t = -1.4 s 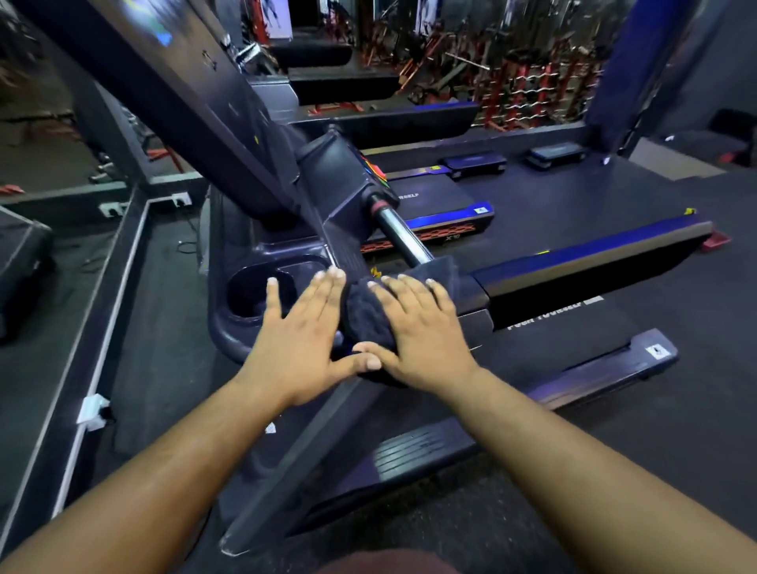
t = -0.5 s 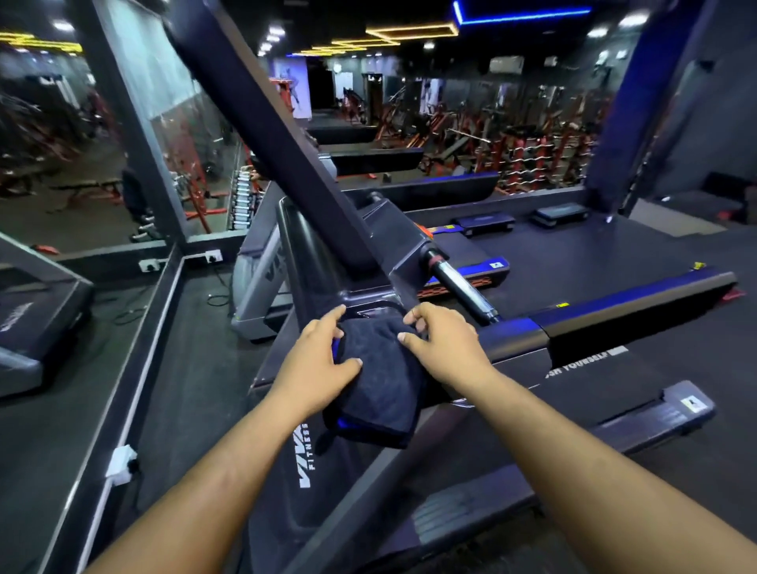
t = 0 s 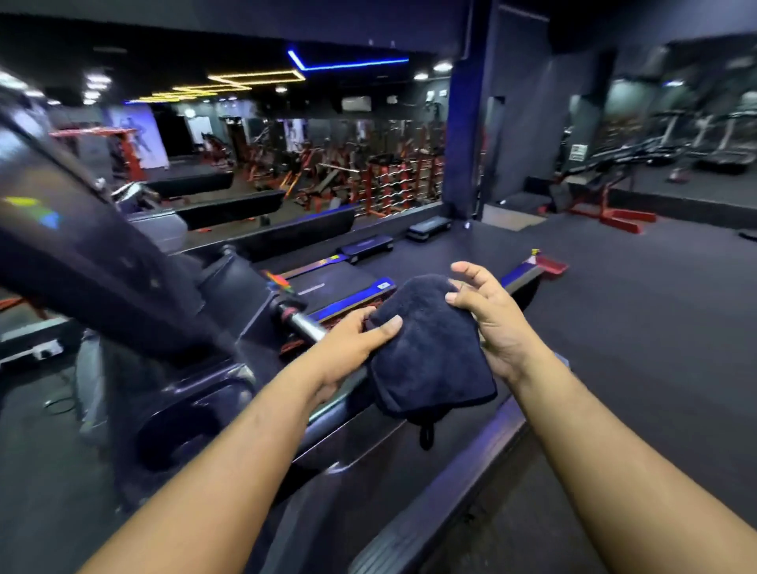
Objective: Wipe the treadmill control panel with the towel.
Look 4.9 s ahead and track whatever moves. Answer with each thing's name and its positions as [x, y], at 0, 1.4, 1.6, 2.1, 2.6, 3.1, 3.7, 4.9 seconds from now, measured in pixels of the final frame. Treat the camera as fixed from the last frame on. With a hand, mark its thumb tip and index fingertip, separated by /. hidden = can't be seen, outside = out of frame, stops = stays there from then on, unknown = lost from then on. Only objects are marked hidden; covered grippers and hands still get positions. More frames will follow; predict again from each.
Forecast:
dark navy towel: [428, 349] [700, 273] [714, 260] [639, 219] [535, 204] [460, 196] [485, 206] [486, 289]
left hand: [404, 322]/[403, 323] [692, 257]/[687, 259] [702, 247]/[695, 247] [623, 210]/[619, 210] [524, 198]/[521, 196] [456, 189]/[452, 190] [493, 194]/[489, 201] [505, 260]/[510, 286]
right hand: [446, 301]/[449, 270] [724, 261]/[728, 259] [736, 250]/[737, 249] [645, 204]/[644, 203] [539, 192]/[538, 192] [454, 188]/[449, 190] [480, 208]/[463, 215] [496, 280]/[477, 296]

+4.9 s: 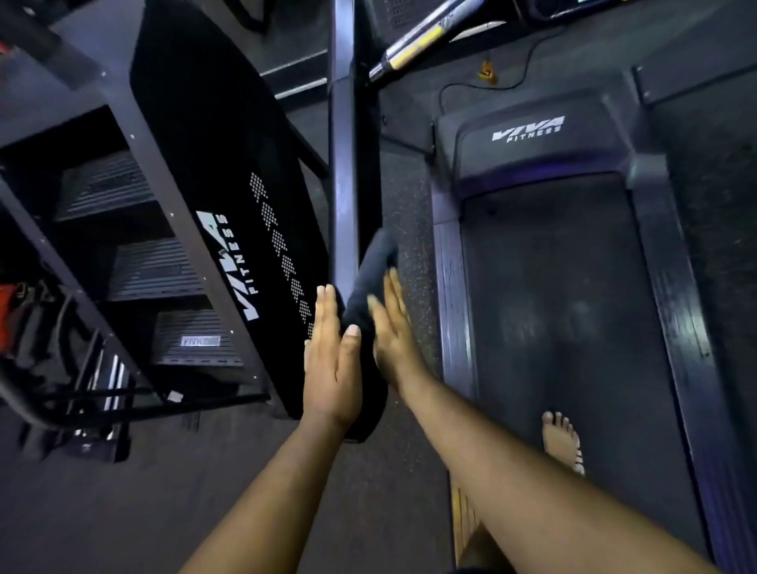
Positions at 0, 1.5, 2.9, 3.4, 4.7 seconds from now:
dark navy towel: [370, 284] [370, 328] [354, 124] [356, 97] [351, 177]
left hand: [349, 323]/[325, 289] [341, 321]/[316, 293] [353, 173]/[328, 164] [351, 173]/[324, 165] [318, 203]/[289, 202]
right hand: [365, 310]/[382, 276] [361, 346]/[384, 302] [343, 121]/[361, 97] [319, 120]/[318, 88] [327, 194]/[315, 169]

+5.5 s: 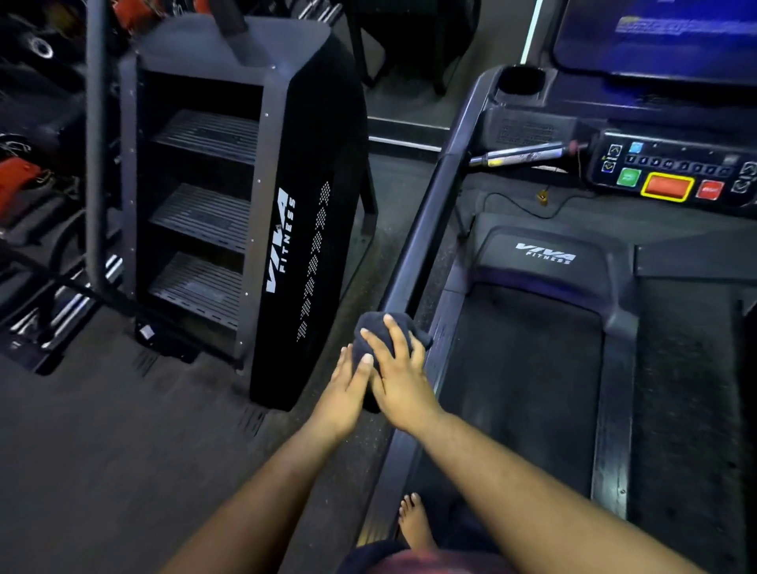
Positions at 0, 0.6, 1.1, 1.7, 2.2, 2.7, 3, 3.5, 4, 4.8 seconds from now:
dark navy towel: [386, 349] [467, 316] [545, 229] [510, 145] [510, 170] [529, 163] [532, 163] [530, 159] [521, 159] [535, 156]
left hand: [369, 358]/[352, 342] [456, 335]/[453, 318] [517, 210]/[534, 198] [480, 134]/[479, 119] [474, 142]/[472, 121] [479, 149]/[475, 121] [479, 144]/[472, 118] stops
right hand: [367, 369]/[363, 331] [465, 295]/[508, 256] [553, 190]/[541, 206] [516, 132]/[531, 105] [477, 171]/[486, 152] [506, 185]/[516, 152] [504, 170]/[524, 150] [511, 181]/[518, 154] [505, 184]/[502, 156] [510, 193]/[527, 153]

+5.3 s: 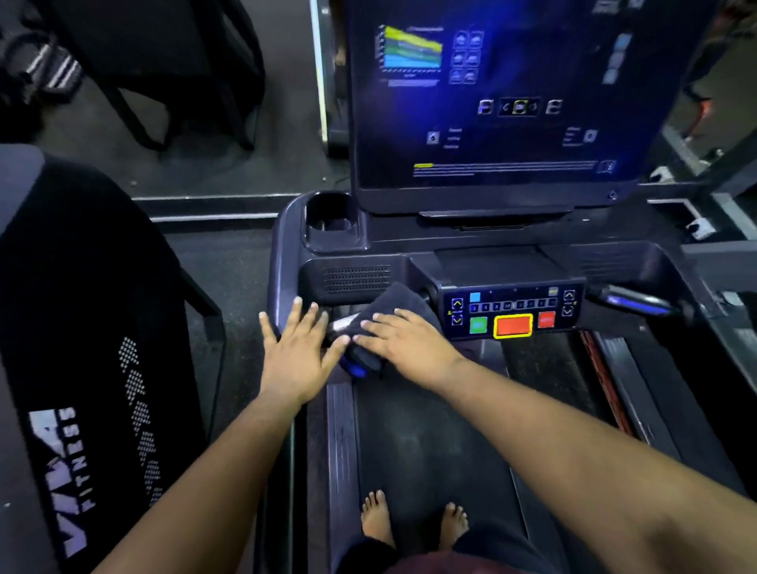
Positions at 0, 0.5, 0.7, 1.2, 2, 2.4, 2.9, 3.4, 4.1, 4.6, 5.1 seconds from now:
dark navy towel: [390, 325] [519, 358] [580, 364] [651, 307] [630, 294] [635, 299] [641, 306] [646, 297] [633, 301] [642, 292] [612, 262]
left hand: [346, 338]/[328, 316] [512, 342]/[515, 332] [575, 341]/[584, 340] [629, 277]/[629, 267] [597, 269]/[593, 247] [597, 270]/[597, 246] [592, 271]/[595, 248] [589, 272]/[593, 250] [595, 269]/[596, 246] [597, 268]/[591, 243] [599, 267]/[590, 234]
right hand: [392, 348]/[365, 336] [525, 404]/[525, 326] [611, 362]/[610, 307] [668, 279]/[680, 281] [600, 289]/[601, 286] [613, 282]/[614, 292] [621, 273]/[618, 288] [643, 287]/[669, 308] [612, 284]/[612, 282] [644, 276]/[637, 264] [602, 271]/[598, 246]

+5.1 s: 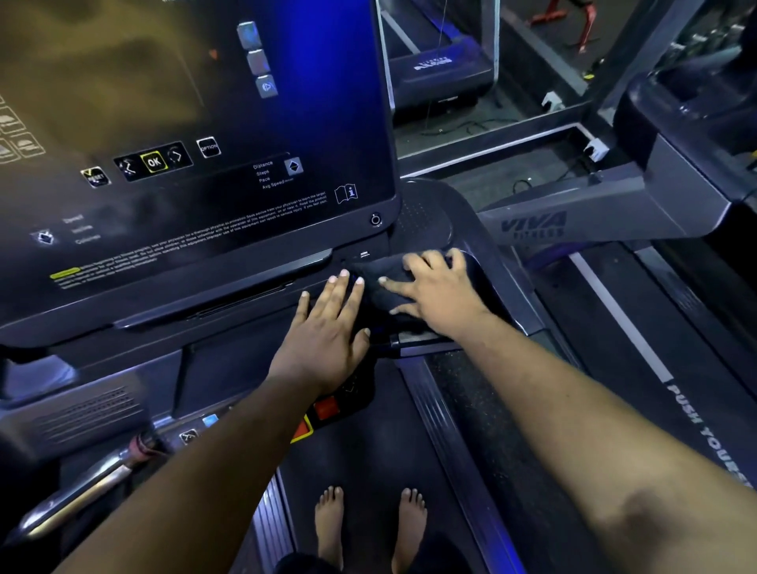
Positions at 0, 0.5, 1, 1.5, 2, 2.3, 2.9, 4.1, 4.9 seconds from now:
dark navy towel: [408, 293] [409, 293] [411, 280] [423, 279] [443, 273] [430, 290] [461, 345] outside outside
left hand: [364, 328]/[356, 279] [365, 328]/[357, 281] [368, 326]/[361, 279] [366, 328]/[360, 281] [366, 327]/[360, 281] [366, 326]/[361, 281] [363, 332]/[366, 286] outside outside
right hand: [399, 308]/[389, 277] [397, 302]/[398, 262] [378, 321]/[405, 227] [397, 315]/[419, 220] [410, 311]/[431, 217] [424, 284]/[409, 241] [423, 337]/[445, 314] outside outside

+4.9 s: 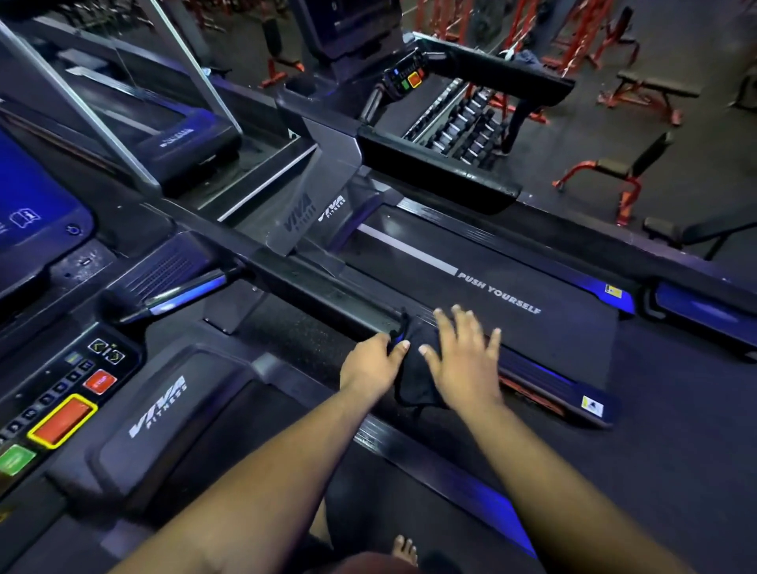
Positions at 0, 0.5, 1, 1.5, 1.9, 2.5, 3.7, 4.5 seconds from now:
dark navy towel: [426, 361] [396, 344] [391, 338] [352, 315] [309, 295] [278, 276] [322, 311] [376, 346]
left hand: [406, 343]/[390, 357] [342, 337]/[336, 297] [334, 339]/[332, 294] [301, 313]/[291, 270] [261, 301]/[254, 258] [234, 304]/[221, 258] [269, 314]/[253, 269] [291, 340]/[282, 288]
right hand: [419, 358]/[438, 323] [395, 362]/[394, 317] [380, 350]/[382, 308] [348, 334]/[345, 293] [312, 313]/[300, 276] [280, 292]/[254, 270] [335, 333]/[304, 297] [391, 370]/[360, 343]

